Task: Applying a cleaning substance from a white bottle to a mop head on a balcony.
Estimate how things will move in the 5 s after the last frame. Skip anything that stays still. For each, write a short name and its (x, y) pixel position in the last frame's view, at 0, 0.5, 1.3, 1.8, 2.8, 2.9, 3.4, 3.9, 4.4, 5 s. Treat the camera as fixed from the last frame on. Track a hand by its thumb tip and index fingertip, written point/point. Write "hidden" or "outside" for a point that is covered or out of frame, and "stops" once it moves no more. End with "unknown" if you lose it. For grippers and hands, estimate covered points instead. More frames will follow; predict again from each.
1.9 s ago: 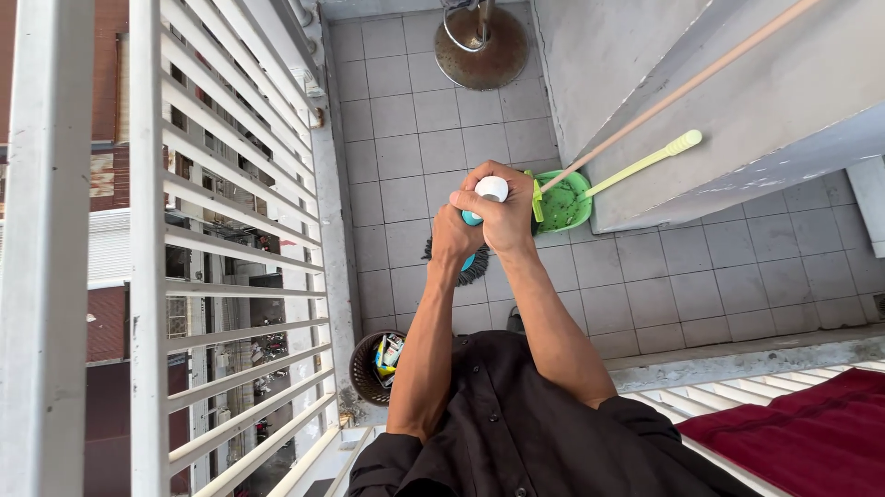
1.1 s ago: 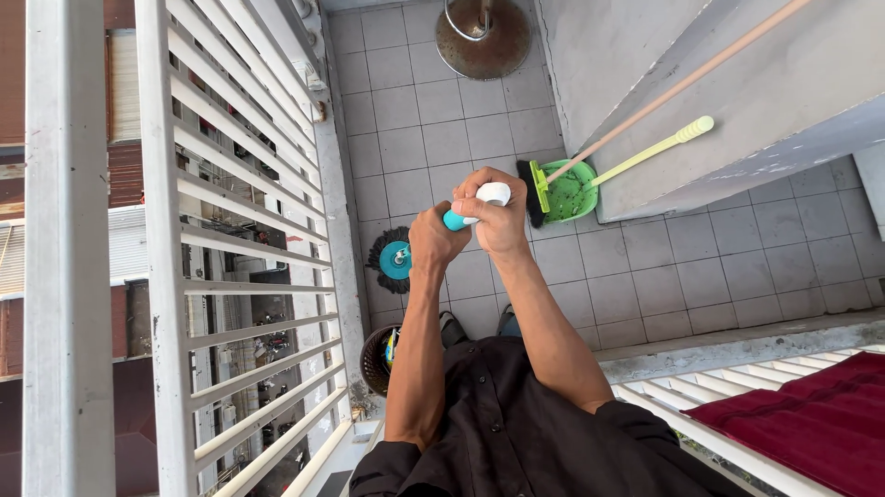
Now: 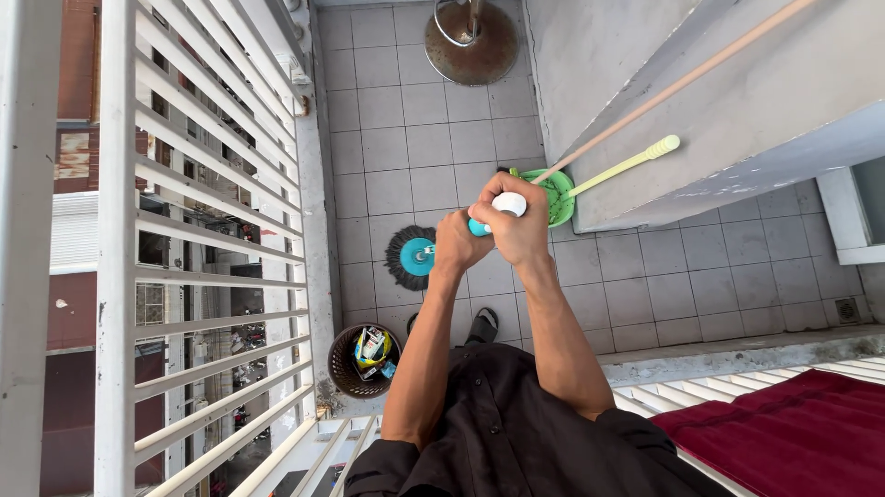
spin mop with teal head and white-tipped handle: (474, 229) (493, 231) (482, 237) (459, 239) (457, 240) (460, 239) (476, 239) (494, 238) (496, 237) (487, 238)
left hand: (494, 230)/(484, 223) (521, 232)/(510, 222) (507, 234)/(496, 223) (482, 239)/(469, 230) (470, 238)/(465, 233) (473, 238)/(468, 233) (500, 237)/(496, 221) (527, 232)/(520, 215) (526, 229)/(519, 218) (509, 232)/(504, 221)
right hand: (476, 206)/(488, 210) (492, 211)/(502, 214) (472, 217)/(482, 220) (459, 225)/(472, 225) (468, 224)/(481, 228) (471, 224)/(483, 227) (483, 220)/(495, 226) (494, 218)/(505, 222) (485, 222)/(495, 228) (468, 224)/(478, 229)

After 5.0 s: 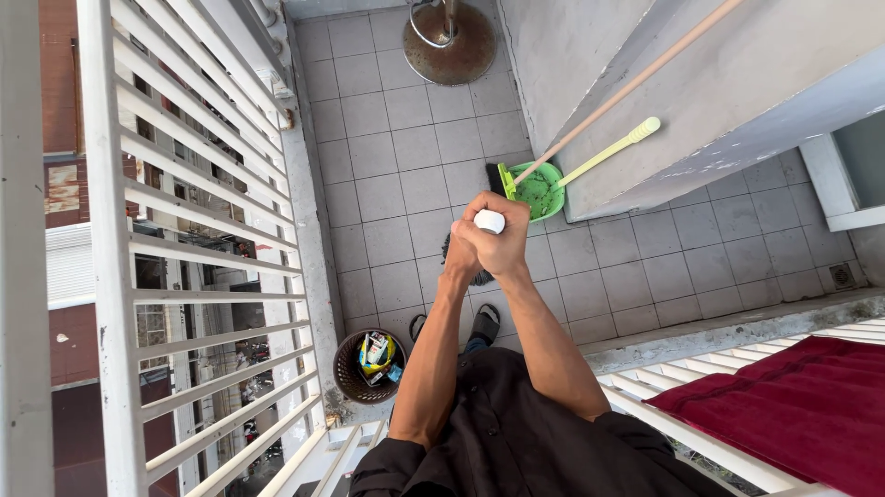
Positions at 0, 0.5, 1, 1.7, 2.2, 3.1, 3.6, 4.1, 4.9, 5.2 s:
spin mop with teal head and white-tipped handle: (480, 235) (440, 239) (400, 240) (399, 229) (426, 223) (490, 206) (482, 202) (454, 197) (388, 195) (378, 198)
left hand: (502, 227)/(496, 217) (465, 232)/(456, 228) (431, 239)/(418, 228) (418, 221)/(415, 213) (445, 216)/(440, 210) (523, 196)/(512, 185) (511, 196)/(503, 183) (481, 193)/(475, 177) (420, 198)/(411, 187) (405, 200)/(400, 191)
right hand: (459, 222)/(470, 226) (425, 221)/(439, 223) (396, 228)/(411, 227) (393, 208)/(404, 212) (427, 195)/(437, 205) (486, 178)/(502, 186) (475, 173)/(487, 181) (439, 171)/(451, 176) (386, 172)/(398, 174) (372, 175)/(384, 178)

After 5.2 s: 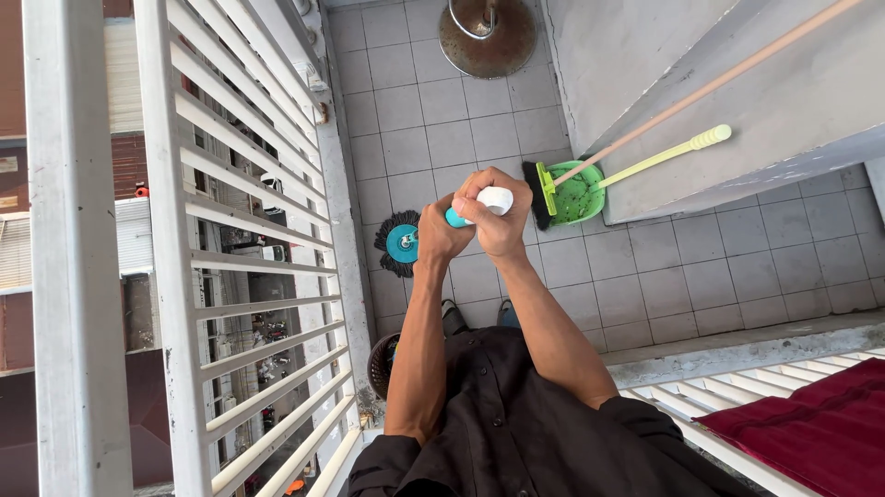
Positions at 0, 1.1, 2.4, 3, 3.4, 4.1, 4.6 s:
spin mop with teal head and white-tipped handle: (454, 218) (517, 197) (552, 192) (488, 183) (447, 174) (419, 171) (453, 173)
left hand: (474, 216)/(467, 206) (536, 194)/(528, 188) (569, 187)/(556, 177) (506, 177)/(495, 172) (476, 173)/(464, 165) (449, 173)/(437, 165) (470, 177)/(462, 174)
right hand: (461, 201)/(473, 205) (526, 168)/(540, 179) (556, 166)/(568, 172) (483, 157)/(495, 162) (447, 151)/(459, 150) (428, 151)/(433, 149) (468, 151)/(474, 152)

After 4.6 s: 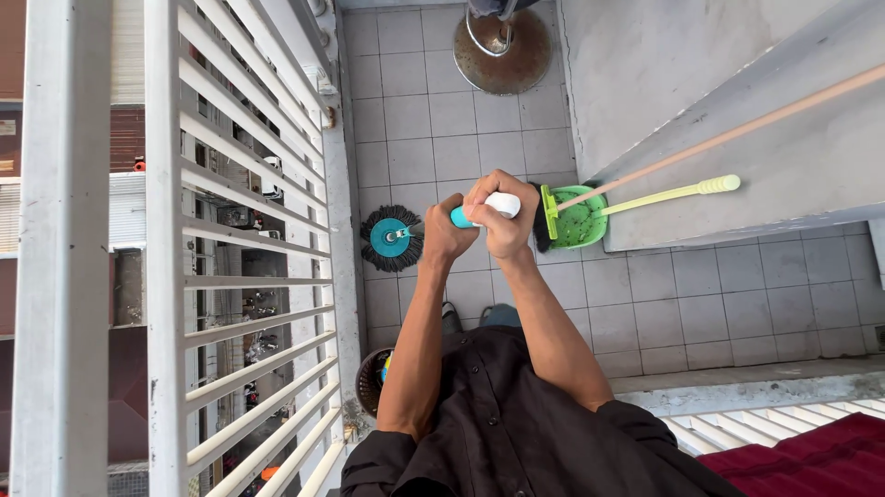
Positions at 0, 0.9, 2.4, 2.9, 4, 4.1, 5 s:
spin mop with teal head and white-tipped handle: (458, 218) (544, 215) (565, 204) (549, 201) (574, 209) (572, 208) (524, 206)
left hand: (474, 217)/(466, 213) (568, 210)/(555, 200) (582, 206)/(565, 195) (555, 202)/(545, 195) (593, 207)/(581, 195) (591, 205)/(579, 196) (543, 204)/(534, 198)
right hand: (475, 206)/(482, 207) (558, 194)/(569, 199) (599, 190)/(604, 188) (589, 189)/(593, 185) (602, 192)/(609, 194) (597, 194)/(604, 195) (540, 194)/(547, 192)

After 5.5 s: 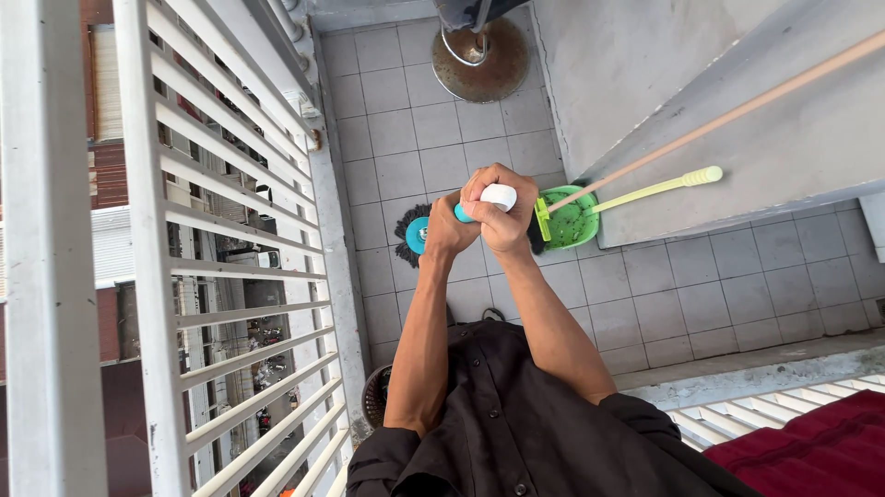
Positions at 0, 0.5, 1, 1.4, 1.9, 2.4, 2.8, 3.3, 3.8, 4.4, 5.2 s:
spin mop with teal head and white-tipped handle: (460, 214) (418, 212) (411, 207) (442, 197) (485, 191) (512, 192) (513, 189) (479, 180) (445, 179) (421, 178) (468, 167)
left hand: (489, 215)/(478, 202) (443, 212)/(436, 199) (433, 203)/(429, 195) (463, 197)/(456, 191) (513, 186)/(501, 183) (539, 186)/(531, 183) (533, 190)/(522, 186) (503, 181)/(493, 175) (471, 184)/(458, 176) (444, 176)/(437, 172) (494, 169)/(488, 158)
right hand: (474, 204)/(478, 201) (431, 204)/(435, 199) (418, 193)/(420, 191) (453, 179)/(455, 181) (495, 170)/(500, 173) (521, 173)/(528, 177) (522, 174)/(525, 174) (492, 166)/(495, 163) (464, 168)/(466, 164) (420, 165)/(429, 158) (472, 150)/(482, 139)

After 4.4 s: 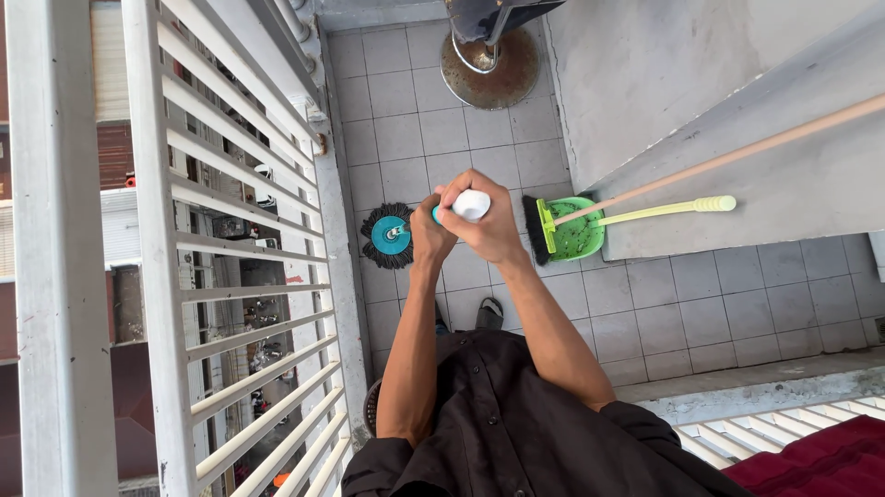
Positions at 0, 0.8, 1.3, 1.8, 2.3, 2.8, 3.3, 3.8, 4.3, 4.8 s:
spin mop with teal head and white-tipped handle: (437, 215) (486, 206) (495, 202) (488, 204) (467, 198) (413, 198) (399, 197) (412, 193) (438, 182) (467, 165)
left hand: (459, 208)/(451, 203) (511, 203)/(503, 190) (527, 200)/(522, 195) (511, 196)/(502, 189) (488, 199)/(477, 196) (446, 196)/(437, 194) (431, 199)/(420, 191) (440, 191)/(427, 193) (471, 182)/(461, 172) (502, 171)/(491, 168)
right hand: (440, 211)/(449, 205) (493, 197)/(505, 188) (502, 188)/(506, 182) (481, 200)/(481, 196) (456, 196)/(457, 189) (414, 197)/(418, 191) (400, 198)/(409, 192) (415, 189)/(418, 184) (440, 173)/(440, 166) (466, 147)/(466, 142)

